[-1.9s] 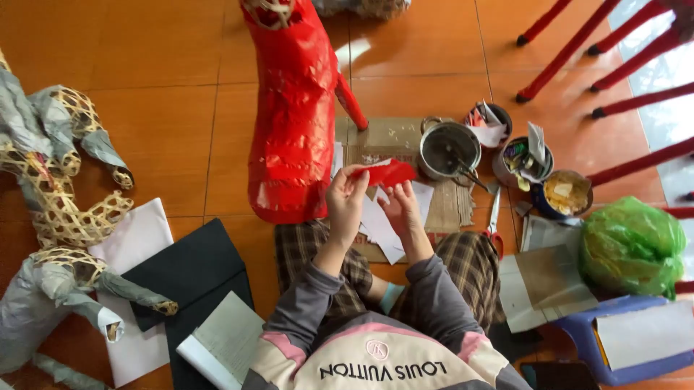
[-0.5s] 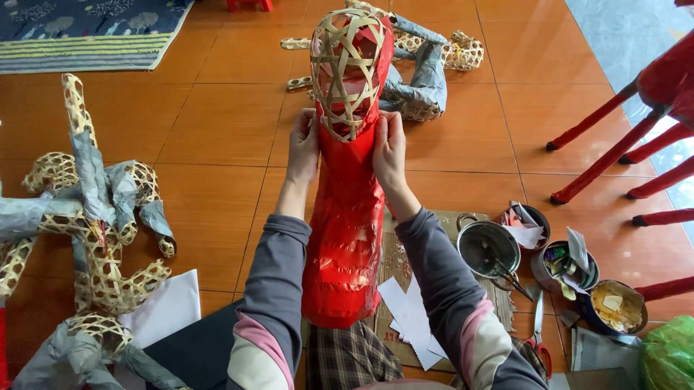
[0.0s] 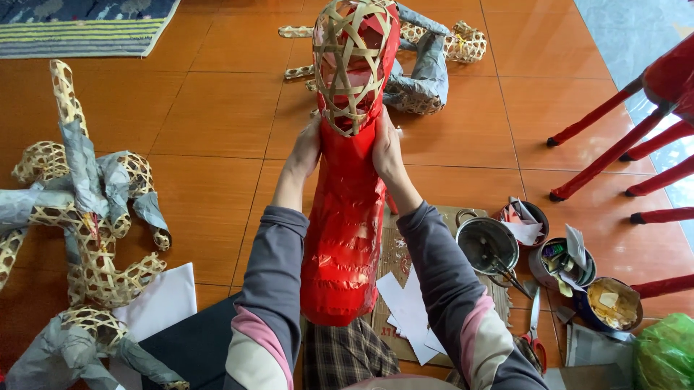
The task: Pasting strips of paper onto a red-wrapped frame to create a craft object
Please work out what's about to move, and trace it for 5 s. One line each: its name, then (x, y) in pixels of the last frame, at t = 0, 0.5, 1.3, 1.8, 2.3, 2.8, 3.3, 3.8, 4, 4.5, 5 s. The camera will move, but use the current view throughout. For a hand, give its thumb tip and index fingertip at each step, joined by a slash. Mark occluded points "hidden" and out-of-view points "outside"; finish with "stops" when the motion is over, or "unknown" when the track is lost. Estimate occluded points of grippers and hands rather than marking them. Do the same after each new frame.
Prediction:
stack of white-backed red paper strips: hidden hidden hidden hidden hidden hidden hidden hidden hidden (348, 312) (373, 352)
left hand: (325, 101)/(342, 115) (310, 102)/(317, 90) (292, 114)/(334, 101) (408, 322)/(432, 319) (396, 342)/(397, 336) (387, 338)/(387, 333) (348, 320)/(342, 325) (341, 314)/(337, 318) (342, 315)/(337, 319) (336, 309)/(334, 317) (381, 349)/(397, 352)
right hand: (380, 103)/(366, 93) (380, 111)/(377, 93) (401, 120)/(363, 104) (412, 335)/(411, 322) (414, 342)/(417, 338) (414, 344)/(411, 336) (362, 322)/(358, 317) (345, 313)/(340, 303) (343, 307)/(338, 295) (355, 322)/(350, 306) outside

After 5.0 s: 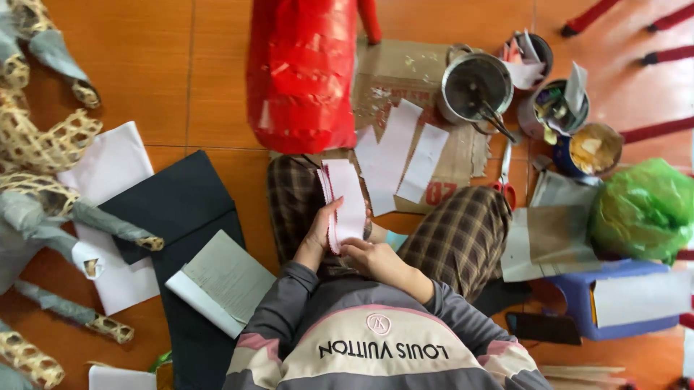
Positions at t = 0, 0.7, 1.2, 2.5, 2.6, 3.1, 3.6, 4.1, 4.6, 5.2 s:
stack of white-backed red paper strips: (343, 204) (454, 215) (550, 228) stops
folded bunch of zigzag-edged red and white paper: hidden hidden hidden (513, 214) (462, 211) (391, 223) (371, 232) (380, 226) (388, 238) (382, 242)
left hand: (349, 199)/(366, 202) (466, 244)/(470, 232) (472, 292)/(489, 279) (442, 213)/(465, 229) (425, 201)/(450, 211) (400, 227)/(406, 214) (368, 211)/(378, 205) (367, 210)/(383, 211) (395, 237)/(399, 214) (364, 213)/(392, 202)
right hand: (352, 256)/(344, 255) (464, 233)/(474, 215) (555, 228)/(572, 228) (490, 245)/(493, 249) (450, 257)/(452, 261) (420, 226)/(413, 226) (415, 221)/(414, 215) (382, 280)/(382, 282) (434, 220)/(440, 207) (444, 256)/(437, 258)

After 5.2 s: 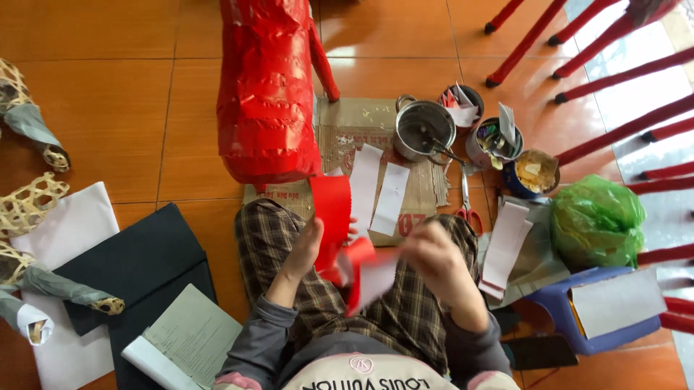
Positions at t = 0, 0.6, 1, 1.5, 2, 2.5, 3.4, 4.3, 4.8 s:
folded bunch of zigzag-edged red and white paper: (343, 244) (366, 243) (365, 241) (362, 248) (383, 190) (354, 201) (360, 201) (348, 246) (353, 239)
red-handled scissors: (466, 206) (466, 206) (466, 206) (466, 206) (466, 206) (466, 206) (466, 206) (466, 204) (484, 207)
left hand: (322, 217)/(350, 209) (359, 248)/(387, 241) (362, 261)/(384, 225) (370, 254)/(382, 222) (371, 253)/(381, 255) (331, 187)/(372, 204) (363, 188)/(376, 192) (355, 214)/(366, 226) (357, 210)/(372, 213)
right hand: (403, 249)/(396, 251) (401, 212)/(393, 196) (395, 207)/(388, 204) (393, 205)/(387, 203) (429, 111)/(423, 111) (367, 235)/(361, 233) (373, 226)/(365, 236) (477, 209)/(474, 208) (475, 221)/(493, 204)

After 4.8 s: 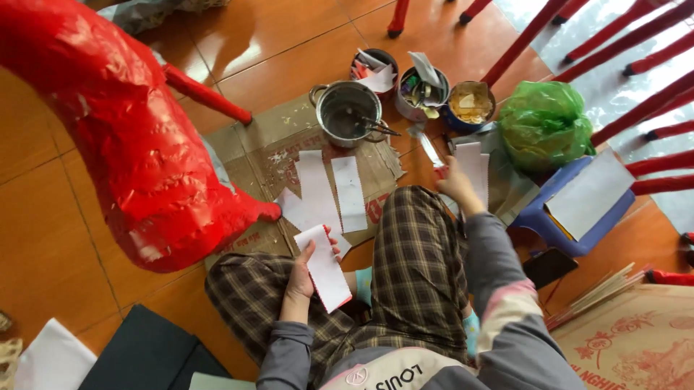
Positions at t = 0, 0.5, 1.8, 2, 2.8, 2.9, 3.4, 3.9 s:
folded bunch of zigzag-edged red and white paper: (323, 268) (324, 282) (332, 251) (316, 276) (290, 298) (290, 300) (282, 303) (313, 299)
red-handled scissors: (438, 163) (396, 290) (360, 293) (326, 322) (346, 318) (345, 319) (353, 312) (359, 287)
left hand: (313, 238)/(330, 232) (315, 250)/(342, 242) (308, 271)/(316, 262) (297, 261)/(332, 256) (294, 295)/(297, 272) (293, 299)/(297, 262) (287, 299)/(294, 265) (328, 297)/(333, 270)
right hand: (434, 183)/(444, 158) (421, 308)/(394, 304) (351, 276)/(348, 264) (339, 311)/(329, 305) (371, 321)/(356, 326) (369, 320)/(357, 327) (379, 311)/(365, 325) (382, 277)/(365, 302)

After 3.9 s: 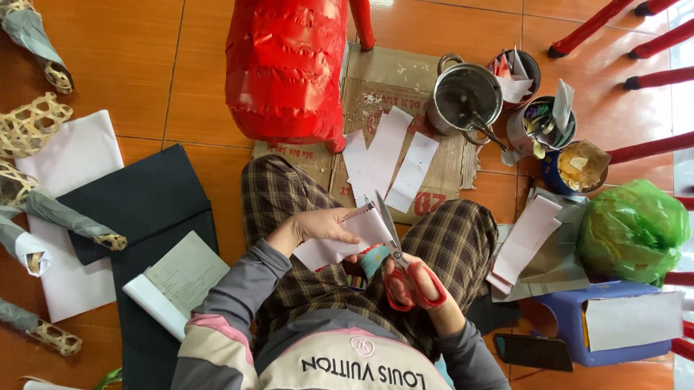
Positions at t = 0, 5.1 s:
folded bunch of zigzag-edged red and white paper: (345, 237) (377, 202)
red-handled scissors: (398, 255) (506, 213)
left hand: (359, 245)/(377, 225) (209, 274)/(278, 201)
right hand: (420, 260)/(385, 271) outside/(634, 157)

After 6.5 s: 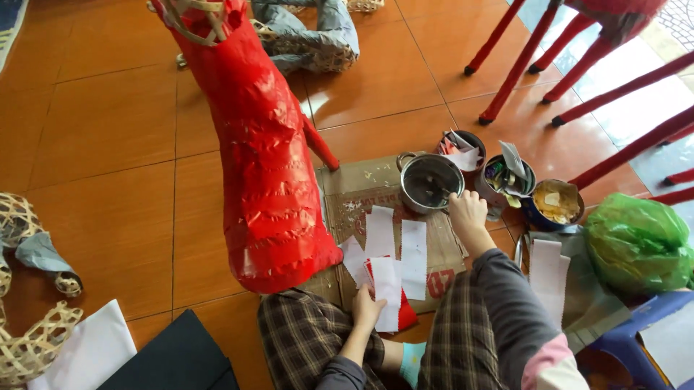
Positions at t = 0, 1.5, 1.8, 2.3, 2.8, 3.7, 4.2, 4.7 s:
thin glue brush: (445, 193) (390, 275) (382, 265) (393, 323) (397, 279) (395, 264) (408, 313) (443, 198)
single white-backed paper strip: (386, 292) (381, 281) (382, 281) (385, 281) (385, 286) (382, 281) (384, 281) (386, 277)
left hand: (384, 302)/(376, 295) (371, 285)/(370, 281) (379, 286)/(379, 290) (380, 293)/(380, 295) (380, 295)/(379, 297) (377, 296)/(377, 299) (380, 292)/(382, 295) (383, 280)/(389, 276)
right hand: (457, 205)/(456, 202) (413, 294)/(404, 287) (406, 295)/(396, 279) (422, 353)/(412, 342) (423, 316)/(410, 295) (409, 293)/(400, 279) (437, 341)/(426, 334) (469, 296)/(464, 283)

